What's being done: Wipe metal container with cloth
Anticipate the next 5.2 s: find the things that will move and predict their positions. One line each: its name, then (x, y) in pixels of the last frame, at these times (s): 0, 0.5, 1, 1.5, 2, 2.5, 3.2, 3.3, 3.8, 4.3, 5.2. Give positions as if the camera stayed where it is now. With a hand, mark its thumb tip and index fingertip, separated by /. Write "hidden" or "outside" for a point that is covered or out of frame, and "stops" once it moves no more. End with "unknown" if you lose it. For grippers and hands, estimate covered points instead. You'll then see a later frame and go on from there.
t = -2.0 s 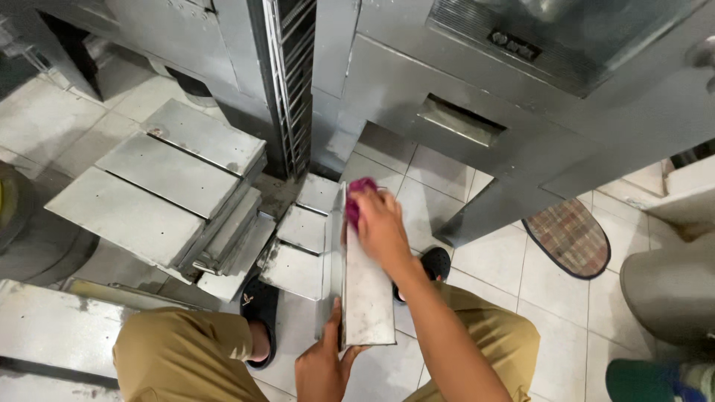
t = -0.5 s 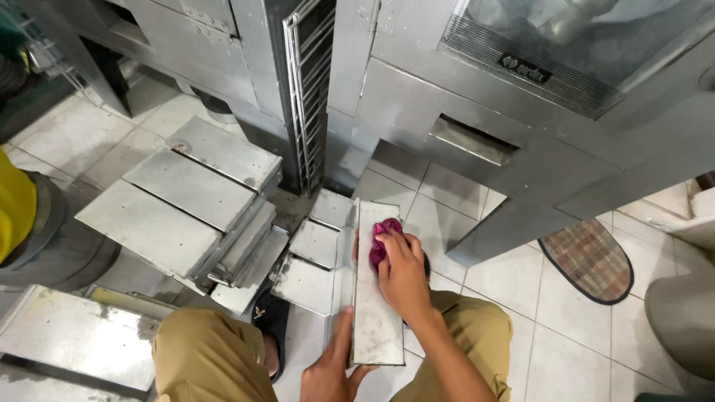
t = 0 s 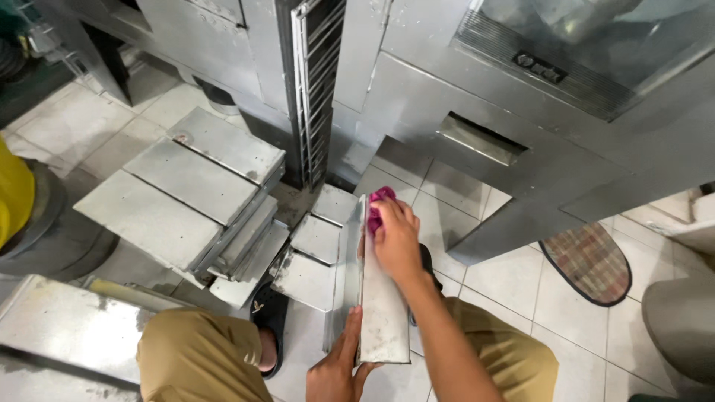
magenta cloth: (379, 208) (383, 212) (392, 210) (372, 219) (383, 208) (394, 217) (377, 283) (384, 242) (382, 289) (387, 209) (379, 254)
right hand: (384, 229)/(371, 205) (387, 233)/(376, 214) (389, 233)/(386, 206) (376, 239)/(362, 220) (386, 231)/(376, 208) (397, 236)/(386, 214) (387, 309)/(366, 276) (391, 262)/(376, 242) (388, 316)/(372, 287) (391, 231)/(379, 209) (383, 268)/(371, 246)

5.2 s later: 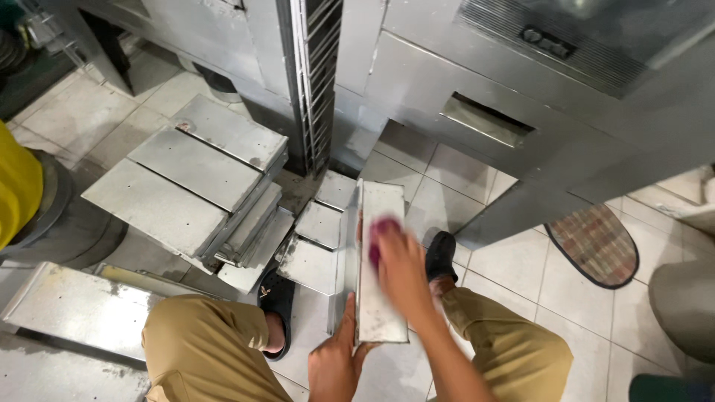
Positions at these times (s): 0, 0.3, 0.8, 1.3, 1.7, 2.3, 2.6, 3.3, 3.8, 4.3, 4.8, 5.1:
magenta cloth: (381, 238) (377, 233) (376, 264) (387, 333) (399, 263) (380, 195) (374, 286) (378, 214) (374, 301) (377, 211) (390, 203) (394, 217)
right hand: (385, 252)/(373, 230) (386, 255)/(367, 234) (382, 285)/(365, 262) (398, 358)/(377, 328) (405, 279)/(390, 259) (381, 213)/(379, 188) (384, 311)/(367, 285) (379, 224)/(370, 211) (375, 324)/(365, 289) (377, 222)/(376, 201) (395, 218)/(385, 198) (398, 225)/(390, 203)

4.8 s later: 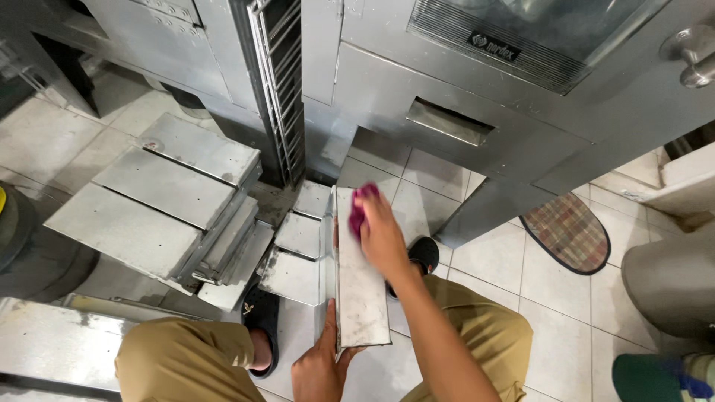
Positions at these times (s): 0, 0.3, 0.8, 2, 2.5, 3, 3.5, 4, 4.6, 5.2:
magenta cloth: (361, 208) (366, 221) (350, 194) (382, 221) (368, 216) (349, 194) (394, 301) (387, 233) (372, 221) (373, 216)
metal triple loaf pan: (355, 267) (355, 267) (357, 270) (353, 266) (353, 268) (354, 269) (351, 258) (351, 287) (341, 260) (340, 252)
left hand: (363, 344)/(328, 304) (362, 347)/(328, 303) (361, 350)/(327, 306) (350, 349)/(319, 302) (352, 352)/(320, 306) (362, 348)/(330, 307) (362, 336)/(327, 302) (362, 262)/(325, 238) (301, 200)/(300, 203) (303, 193)/(301, 192)
right hand: (367, 222)/(355, 204) (370, 228)/(361, 207) (355, 209)/(342, 189) (384, 218)/(381, 204) (371, 218)/(379, 201) (351, 211)/(342, 181) (392, 297)/(389, 276) (383, 243)/(388, 227) (354, 226)/(369, 209) (359, 217)/(371, 209)

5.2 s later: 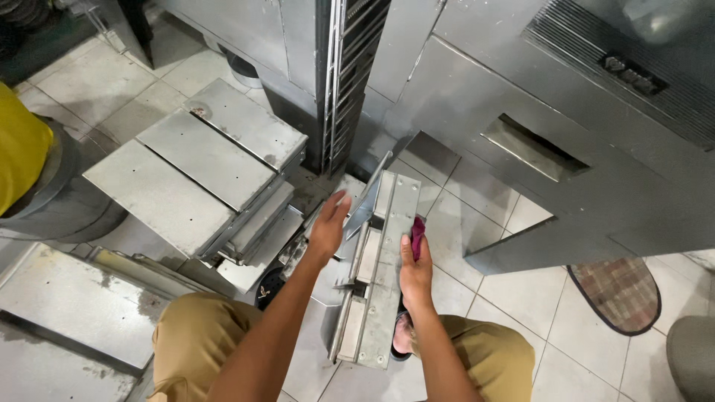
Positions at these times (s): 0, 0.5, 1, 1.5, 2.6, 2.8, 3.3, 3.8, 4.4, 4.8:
magenta cloth: (418, 236) (410, 232) (418, 242) (433, 248) (383, 211) (380, 213) (385, 207) (372, 181) (373, 183) (366, 182)
left hand: (350, 199)/(345, 194) (354, 206)/(369, 206) (362, 225)/(376, 216) (376, 231)/(380, 217) (348, 209)/(340, 200) (343, 202)/(338, 191) (340, 206)/(336, 193) (344, 206)/(342, 197) (349, 207)/(348, 203) (357, 225)/(348, 202)
right hand: (404, 235)/(416, 227) (358, 241)/(419, 217) (371, 260)/(420, 226) (399, 266)/(432, 228) (376, 213)/(398, 194) (373, 213)/(397, 195) (379, 219)/(393, 196) (372, 197)/(363, 171) (371, 198)/(361, 175) (368, 202)/(356, 174)

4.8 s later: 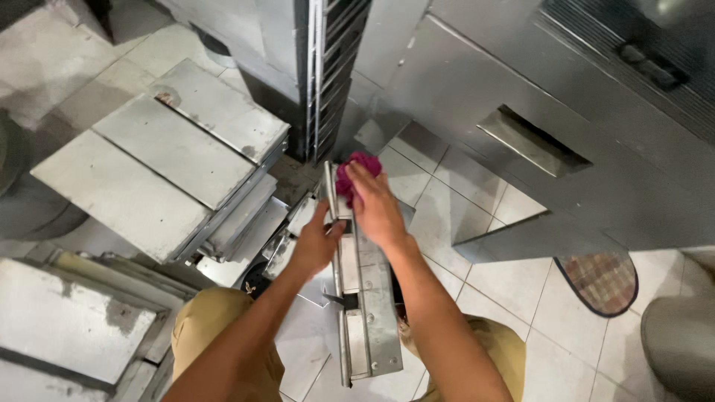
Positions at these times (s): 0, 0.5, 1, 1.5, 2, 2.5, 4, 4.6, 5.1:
magenta cloth: (356, 176) (348, 171) (340, 187) (346, 194) (352, 212) (351, 204) (370, 171) (350, 216) (354, 220)
left hand: (347, 223)/(337, 198) (359, 238)/(328, 196) (357, 241)/(331, 196) (356, 241)/(332, 197) stops
right hand: (359, 198)/(346, 168) (348, 179)/(342, 168) (342, 195)/(338, 180) (345, 203)/(333, 190) (351, 222)/(345, 208) (352, 216)/(342, 200) (373, 174)/(370, 160) (348, 227)/(345, 211) (355, 229)/(350, 211)

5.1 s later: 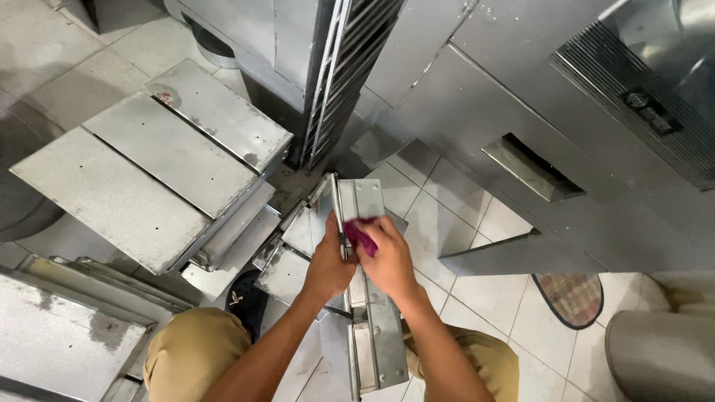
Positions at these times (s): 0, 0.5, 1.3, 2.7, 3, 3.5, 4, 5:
magenta cloth: (359, 236) (366, 204) (361, 215) (381, 268) (372, 223) (384, 296) (372, 208) (357, 183)
left hand: (356, 254)/(336, 214) (364, 253)/(338, 211) (344, 213)/(334, 206) stops
right hand: (359, 244)/(355, 226) (366, 210)/(365, 194) (363, 223)/(357, 202) (381, 282)/(384, 265) (378, 232)/(376, 214) (385, 310)/(387, 284) (375, 220)/(379, 200) (347, 202)/(344, 176)

